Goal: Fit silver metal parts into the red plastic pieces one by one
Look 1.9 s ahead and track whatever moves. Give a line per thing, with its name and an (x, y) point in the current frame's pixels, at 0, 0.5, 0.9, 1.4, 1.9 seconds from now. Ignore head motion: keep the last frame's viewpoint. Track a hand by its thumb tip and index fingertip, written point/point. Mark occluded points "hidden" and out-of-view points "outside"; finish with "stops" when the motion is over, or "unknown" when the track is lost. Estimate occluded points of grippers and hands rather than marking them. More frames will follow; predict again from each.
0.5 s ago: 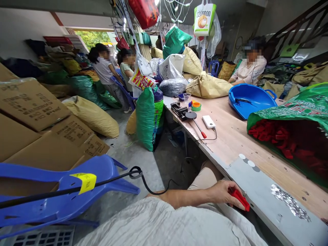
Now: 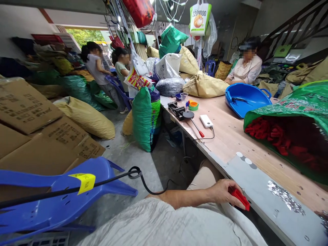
red plastic piece: (240, 199) (243, 194) (247, 195) (261, 196) (268, 200)
small yellow-handled tool: hidden outside outside outside (322, 241)
left hand: (246, 211)/(241, 196) (251, 208)/(243, 193) (252, 204)/(246, 192) (268, 207)/(262, 194) (277, 210)/(273, 199)

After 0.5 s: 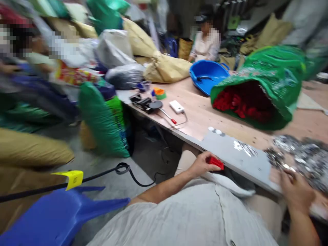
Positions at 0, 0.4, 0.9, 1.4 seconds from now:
red plastic piece: (216, 163) (219, 162) (229, 158) (234, 160)
small yellow-handled tool: (291, 175) (298, 181) (293, 180) (267, 171)
left hand: (222, 171)/(216, 162) (224, 168)/(219, 160) (234, 165)/(229, 156) (240, 164)/(237, 157)
right hand: (284, 171)/(281, 170) (288, 176)/(287, 172) (285, 175)/(283, 174) (259, 167)/(257, 166)

